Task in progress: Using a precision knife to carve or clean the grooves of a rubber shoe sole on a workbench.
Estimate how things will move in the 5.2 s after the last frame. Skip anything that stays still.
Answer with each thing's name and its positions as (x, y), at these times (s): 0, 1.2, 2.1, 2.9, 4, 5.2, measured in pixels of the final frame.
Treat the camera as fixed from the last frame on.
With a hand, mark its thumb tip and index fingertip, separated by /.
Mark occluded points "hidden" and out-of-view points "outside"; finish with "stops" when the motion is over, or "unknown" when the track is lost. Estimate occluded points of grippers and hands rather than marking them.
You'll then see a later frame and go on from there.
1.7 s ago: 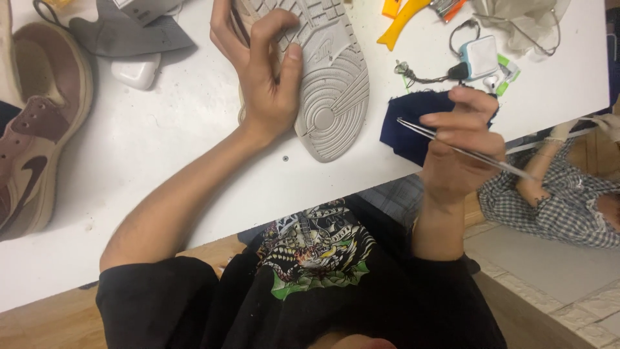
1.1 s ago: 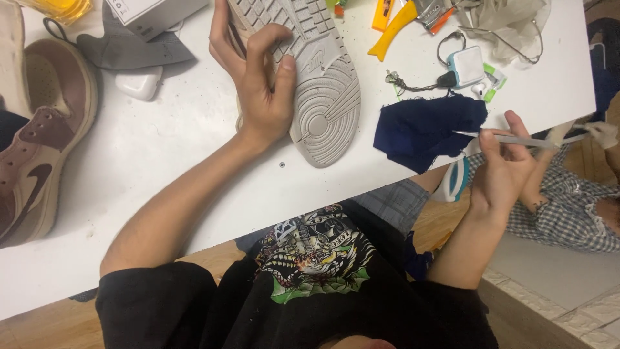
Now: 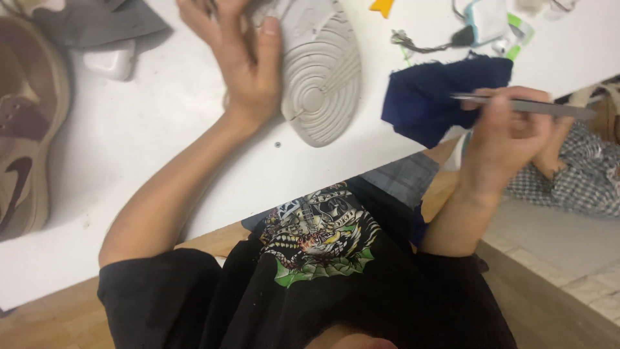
metal tweezers: (523, 105) (391, 98) (367, 102) (397, 97) (534, 118) (397, 82)
sneaker with light gray rubber sole: (308, 56) (307, 52) (306, 51) (305, 48) (299, 42) (302, 51)
right hand: (484, 91)/(487, 94) (354, 91)/(356, 91) (347, 85)/(339, 102) (365, 85)/(357, 97) (521, 103)/(509, 127) (359, 83)/(359, 85)

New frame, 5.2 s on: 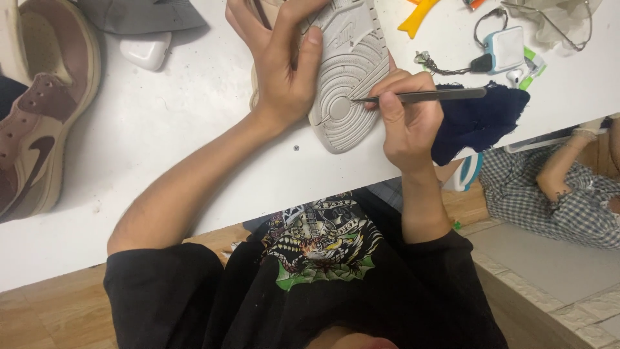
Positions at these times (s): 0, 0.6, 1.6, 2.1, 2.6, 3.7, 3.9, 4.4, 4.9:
metal tweezers: (418, 96) (424, 88) hidden hidden hidden (490, 114) (429, 97) (416, 87) (450, 68)
right hand: (383, 94)/(381, 96) (390, 84)/(393, 88) unknown

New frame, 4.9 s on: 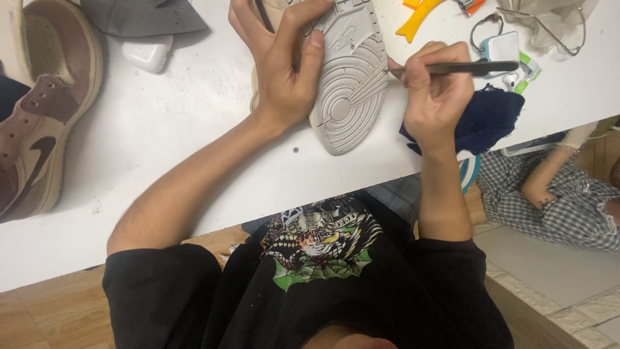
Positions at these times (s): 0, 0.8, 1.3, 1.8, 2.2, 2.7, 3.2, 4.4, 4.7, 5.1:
metal tweezers: (452, 68) (455, 163) (529, 142) (557, 154) (579, 152) (440, 92) (423, 85) (440, 86) (467, 85) (457, 104)
sneaker with light gray rubber sole: (331, 62) (337, 50) (331, 48) (331, 49) (331, 59) (335, 60) stops
right hand: (418, 54)/(422, 60) (438, 142)/(439, 147) (508, 126)/(516, 126) (556, 139)/(551, 150) (583, 131)/(568, 142) (402, 86)/(412, 91) (387, 79)/(397, 87) (413, 69)/(416, 79) (435, 68)/(435, 77) (427, 95)/(428, 96)

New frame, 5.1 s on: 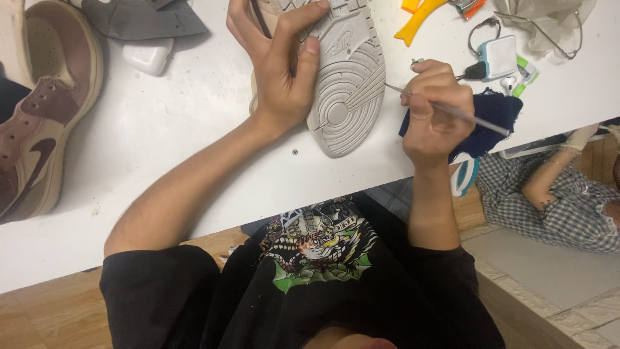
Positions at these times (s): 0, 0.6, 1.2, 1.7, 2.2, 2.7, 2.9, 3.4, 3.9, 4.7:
metal tweezers: (448, 109) (561, 149) (590, 194) hidden hidden hidden hidden (412, 100) (437, 97) (418, 107)
right hand: (418, 100)/(419, 100) (540, 127)/(542, 133) (524, 196)/(497, 196) (281, 208)/(282, 209) (299, 206)/(294, 198) (347, 264)/(328, 252) (484, 154)/(429, 156) (374, 93)/(380, 99) (399, 87)/(399, 93) (383, 94)/(387, 99)

